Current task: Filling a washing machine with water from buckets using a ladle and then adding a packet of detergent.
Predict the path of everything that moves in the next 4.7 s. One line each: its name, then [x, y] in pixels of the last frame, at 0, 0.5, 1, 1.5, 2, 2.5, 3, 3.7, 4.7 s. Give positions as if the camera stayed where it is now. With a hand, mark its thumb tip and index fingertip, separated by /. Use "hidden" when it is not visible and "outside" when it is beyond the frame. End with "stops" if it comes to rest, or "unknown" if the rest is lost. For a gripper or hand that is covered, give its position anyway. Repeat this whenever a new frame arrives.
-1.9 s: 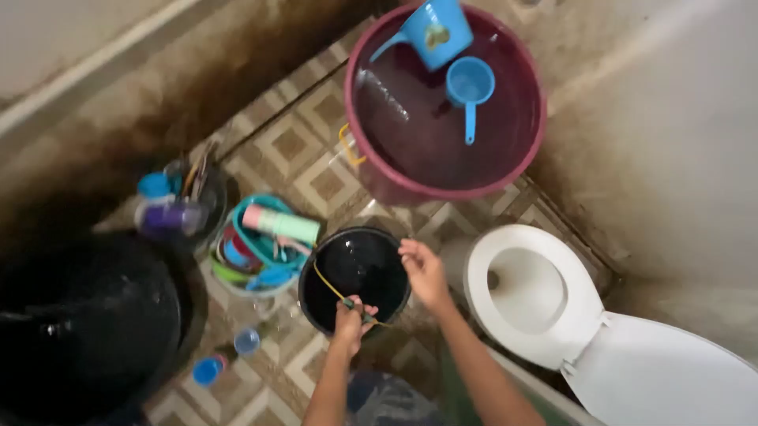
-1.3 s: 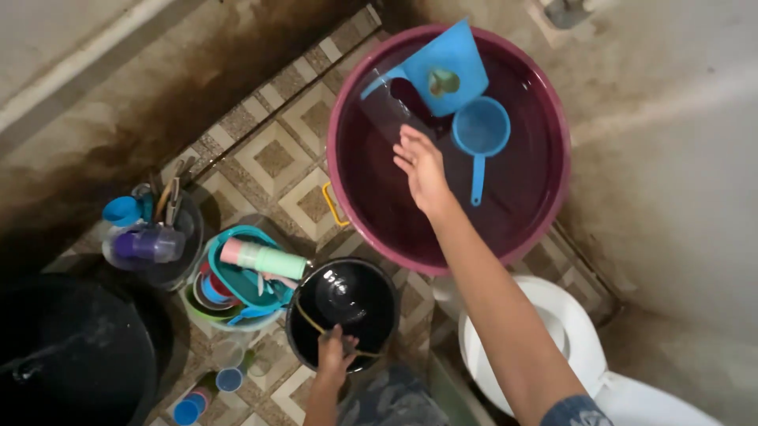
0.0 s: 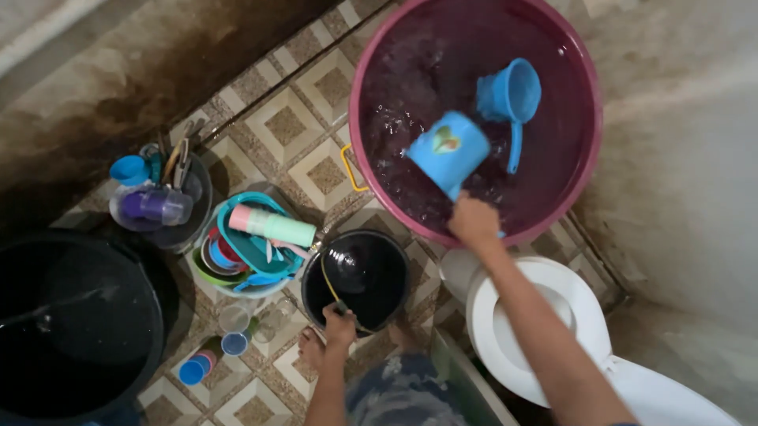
large blue ladle with heart sticker: [448, 150] [438, 184] [427, 220] [484, 152] [507, 171] [550, 197] [484, 222] [444, 256] [472, 204]
left hand: [350, 310]/[337, 305] [363, 305]/[343, 278] [352, 310]/[340, 298] [333, 233]/[321, 209] outside outside [315, 231]/[293, 214] [311, 310]/[290, 301] [347, 307]/[345, 307]
right hand: [456, 216]/[465, 202] [450, 225]/[456, 234] [438, 267]/[460, 271] [498, 209]/[510, 186] [495, 222]/[496, 239] [525, 255]/[526, 273] [481, 274]/[505, 284] [470, 286]/[481, 284] [484, 239]/[491, 242]

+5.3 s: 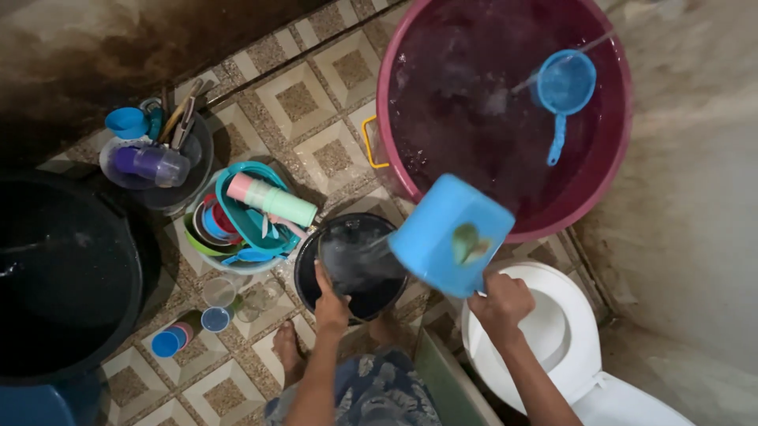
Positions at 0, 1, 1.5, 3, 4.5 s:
large blue ladle with heart sticker: [452, 234] [463, 183] [440, 231] [464, 222] [442, 210]
left hand: [346, 299]/[312, 263] [345, 301]/[318, 264] [348, 299]/[320, 263] [346, 299]/[320, 263] [339, 289]/[341, 283]
right hand: [474, 278]/[488, 284] [478, 230]/[495, 231] [464, 271]/[479, 265] [477, 263]/[498, 262] [459, 265]/[488, 274]

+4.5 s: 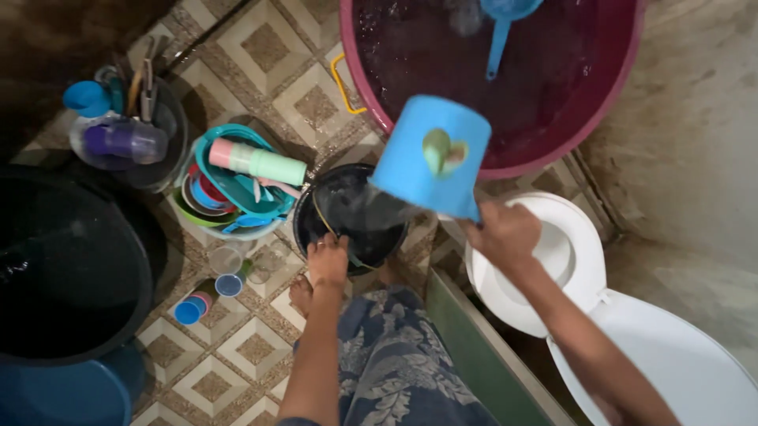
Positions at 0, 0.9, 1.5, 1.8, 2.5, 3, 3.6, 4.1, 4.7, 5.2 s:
black bucket with yellow wire handle: [351, 220] [352, 215] [350, 222] [349, 221] [355, 227] [359, 273] [352, 344] [338, 403] outside outside
large blue ladle with heart sticker: [432, 156] [434, 104] [461, 148] [436, 176] [472, 69] [472, 69] hidden hidden hidden hidden
left hand: [339, 248]/[341, 241] [339, 251]/[338, 239] [341, 250]/[341, 242] [342, 258]/[340, 254] [345, 262]/[345, 252] [359, 311]/[359, 295] [351, 388]/[349, 379] outside outside outside
right hand: [455, 214]/[485, 220] [455, 140]/[468, 144] [476, 211]/[501, 209] [479, 214]/[484, 201] [355, 273]/[361, 259] [368, 303]/[365, 308] [358, 385]/[363, 383] outside outside outside

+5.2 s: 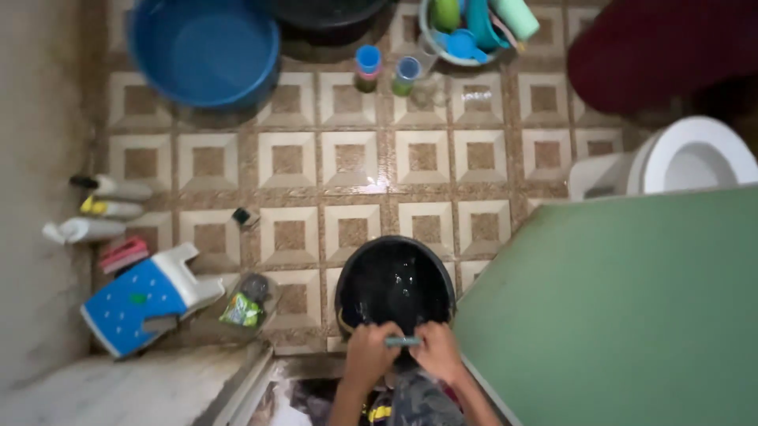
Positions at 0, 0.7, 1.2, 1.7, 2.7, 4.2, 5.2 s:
black bucket with yellow wire handle: [394, 293] outside hidden hidden hidden hidden outside
right hand: [417, 353]/[422, 348] outside unknown

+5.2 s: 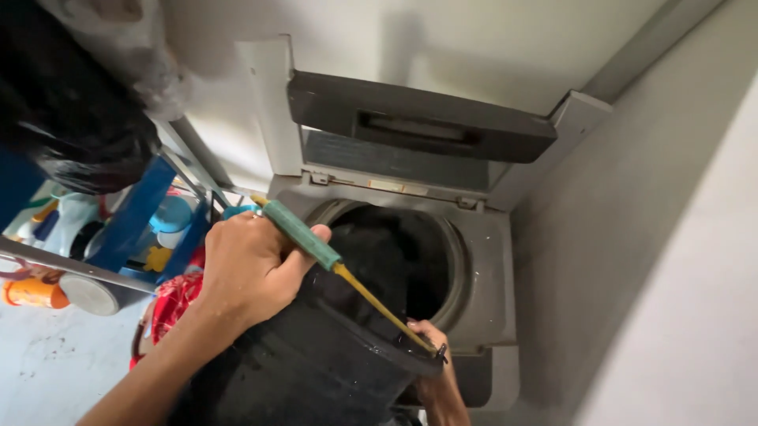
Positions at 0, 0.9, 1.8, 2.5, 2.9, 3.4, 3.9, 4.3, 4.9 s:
black bucket with yellow wire handle: [314, 343] [313, 320] outside outside outside outside outside outside outside
left hand: [322, 231]/[298, 259] [422, 185]/[373, 194] outside outside outside outside outside outside outside
right hand: [414, 322]/[402, 326] [449, 322]/[441, 312] outside outside outside outside outside outside outside

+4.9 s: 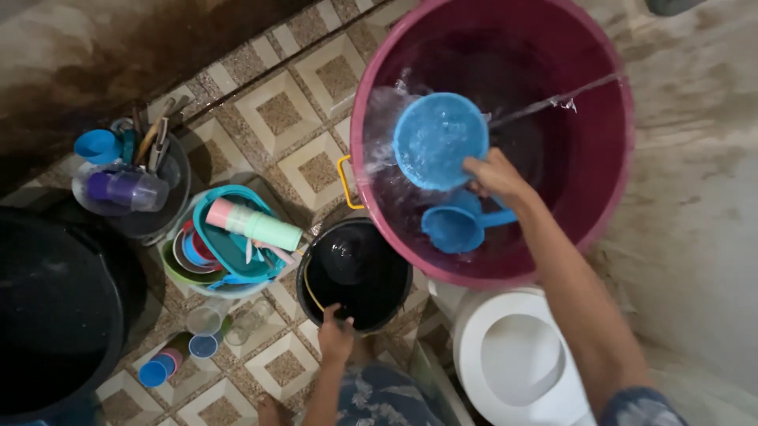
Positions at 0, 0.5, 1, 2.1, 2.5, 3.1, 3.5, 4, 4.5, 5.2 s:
large blue ladle with heart sticker: [441, 141] [413, 193] [416, 207] [409, 207] [395, 256] [424, 178] [432, 209] [418, 271] [436, 176] [445, 221]
left hand: [349, 317]/[330, 301] [361, 322]/[343, 308] [365, 313]/[346, 295] [360, 317]/[344, 299] [356, 317]/[343, 294] [349, 317]/[344, 296] stops
right hand: [464, 167]/[462, 174] [442, 235]/[454, 229] [451, 227]/[457, 218] [427, 253]/[433, 228] [413, 286]/[435, 277] [434, 202]/[447, 208] [451, 256]/[458, 237] [440, 288]/[454, 282] [453, 210]/[462, 201] [460, 276]/[471, 245]

